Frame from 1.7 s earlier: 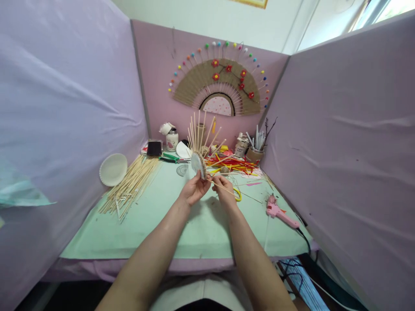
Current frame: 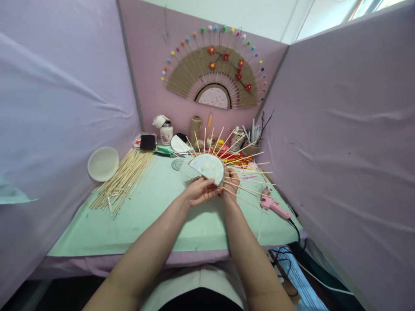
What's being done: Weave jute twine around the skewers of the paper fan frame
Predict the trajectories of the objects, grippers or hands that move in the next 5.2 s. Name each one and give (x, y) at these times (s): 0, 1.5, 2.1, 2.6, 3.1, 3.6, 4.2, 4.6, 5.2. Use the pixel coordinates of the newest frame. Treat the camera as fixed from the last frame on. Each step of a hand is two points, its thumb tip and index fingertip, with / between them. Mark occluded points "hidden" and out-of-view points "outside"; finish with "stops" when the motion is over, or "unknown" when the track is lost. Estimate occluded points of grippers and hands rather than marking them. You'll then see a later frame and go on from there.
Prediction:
semicircular paper fan frame with skewers: (209, 168) (198, 161) (197, 160) (211, 167) (219, 178) (218, 177) (217, 174) (198, 161) (194, 160)
jute twine strand: (227, 177) (232, 175) (240, 176) (237, 176) (240, 176) (242, 178) (243, 179) (232, 177) (237, 176)
left hand: (216, 180)/(216, 176) (202, 171)/(204, 164) (200, 172)/(204, 166) (209, 182)/(216, 177) (217, 194)/(229, 186) (215, 194)/(227, 187) (220, 189)/(222, 184) (205, 175)/(206, 170) (198, 174)/(200, 168)
right hand: (224, 167)/(222, 170) (242, 178)/(244, 176) (260, 179)/(263, 178) (240, 175)/(240, 177) (242, 173)/(241, 176) (245, 175)/(244, 178) (251, 176)/(250, 180) (244, 179)/(243, 179) (256, 179)/(257, 178)

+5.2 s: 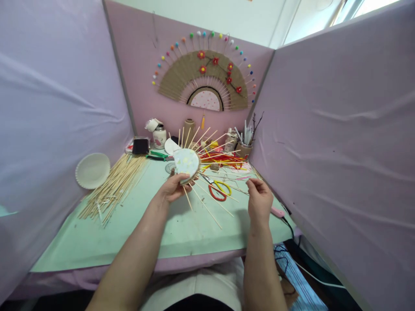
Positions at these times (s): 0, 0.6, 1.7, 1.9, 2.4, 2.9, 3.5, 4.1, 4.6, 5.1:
semicircular paper fan frame with skewers: (187, 163) (216, 183) (200, 172) (197, 170) (203, 174) (220, 187) (218, 186) (225, 194) (213, 185) (190, 170)
jute twine strand: (230, 177) hidden (236, 182) (238, 182) (246, 182) (242, 182) (238, 183) (243, 180) (231, 188) (226, 186)
left hand: (190, 177)/(193, 171) (211, 200)/(222, 192) (201, 185)/(207, 173) (199, 184)/(204, 171) (200, 189)/(208, 177) (213, 207)/(226, 200) (209, 207)/(225, 194) (215, 214)/(235, 200) (207, 203)/(223, 186) (198, 187)/(202, 173)

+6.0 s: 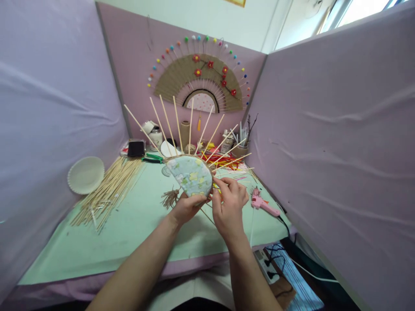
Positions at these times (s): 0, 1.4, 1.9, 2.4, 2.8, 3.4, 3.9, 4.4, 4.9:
semicircular paper fan frame with skewers: (191, 175) (195, 193) (193, 194) (184, 189) (184, 189) (192, 194) (188, 194) (186, 193) (186, 206)
jute twine strand: (215, 182) (218, 195) (219, 193) (227, 188) (235, 174) (214, 168) (207, 173) (217, 181) (214, 184)
left hand: (207, 197)/(208, 173) (184, 215)/(208, 199) (185, 216)/(206, 200) (181, 211)/(199, 192) (180, 210)/(197, 190) (183, 220)/(207, 200) (182, 215)/(200, 202) (171, 199)/(196, 193) (177, 213)/(198, 188)
right hand: (217, 190)/(213, 178) (218, 192)/(217, 198) (223, 189)/(221, 191) (245, 188)/(244, 184) (260, 166)/(265, 163) (214, 160)/(214, 161) (200, 174)/(201, 175) (220, 179)/(220, 179) (217, 182)/(217, 182)

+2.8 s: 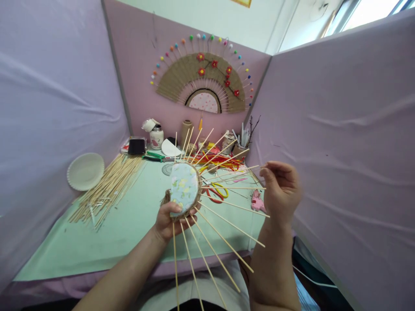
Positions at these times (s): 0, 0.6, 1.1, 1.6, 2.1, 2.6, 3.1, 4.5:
semicircular paper fan frame with skewers: (185, 188) (193, 194) (189, 193) (187, 193) (186, 206) stops
jute twine strand: (237, 175) (215, 169) (208, 173) (217, 182) (215, 184) (213, 177) (228, 176) hidden
left hand: (181, 210)/(197, 190) (183, 220)/(208, 201) (182, 215)/(201, 203) (171, 198)/(197, 193) (177, 213)/(198, 188) (176, 215)/(198, 187) (175, 215)/(198, 183) (175, 215)/(197, 190)
right hand: (263, 168)/(268, 165) (215, 160)/(216, 161) (201, 174)/(201, 175) (221, 180)/(221, 180) (217, 182)/(218, 183) (216, 172)/(216, 172) (253, 163)/(254, 158) unknown

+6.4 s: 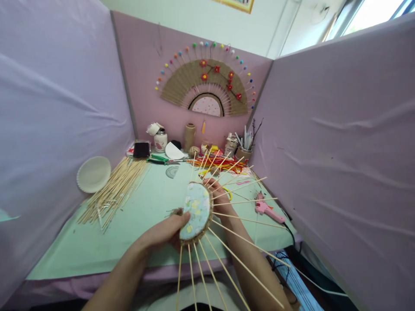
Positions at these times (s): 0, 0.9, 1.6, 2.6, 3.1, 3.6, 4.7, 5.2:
semicircular paper fan frame with skewers: (196, 212) (184, 200) (187, 220) stops
jute twine strand: (203, 179) (203, 173) (209, 190) (231, 182) (210, 176) (194, 178) (221, 168) (206, 175)
left hand: (191, 213)/(194, 234) (192, 179)/(196, 174) (200, 194)/(202, 193) (198, 195)/(201, 194) (198, 196)/(202, 195) (198, 194)/(204, 195) (200, 197)/(204, 196) (199, 197)/(204, 196)

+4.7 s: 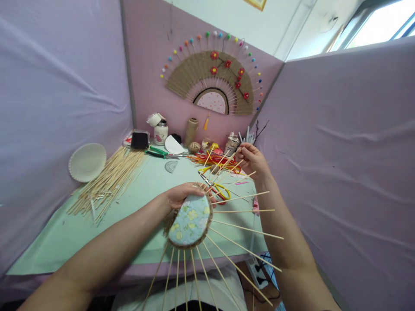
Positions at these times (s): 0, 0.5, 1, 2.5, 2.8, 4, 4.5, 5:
semicircular paper fan frame with skewers: (192, 220) (191, 220) (193, 218) (194, 218) (194, 219) (200, 214) stops
jute twine strand: (226, 167) (208, 172) (183, 175) (215, 160) (203, 167) hidden hidden (210, 175)
left hand: (205, 195)/(208, 194) (204, 195)/(209, 194) (202, 191)/(209, 191) (204, 187)/(204, 186) (204, 186)/(206, 186) (208, 180)/(205, 178) (209, 181)/(206, 176) (206, 178)/(203, 182)
right hand: (241, 149)/(242, 146) (204, 163)/(208, 162) (177, 172)/(180, 170) (225, 138)/(227, 136) (203, 155)/(205, 154) unknown

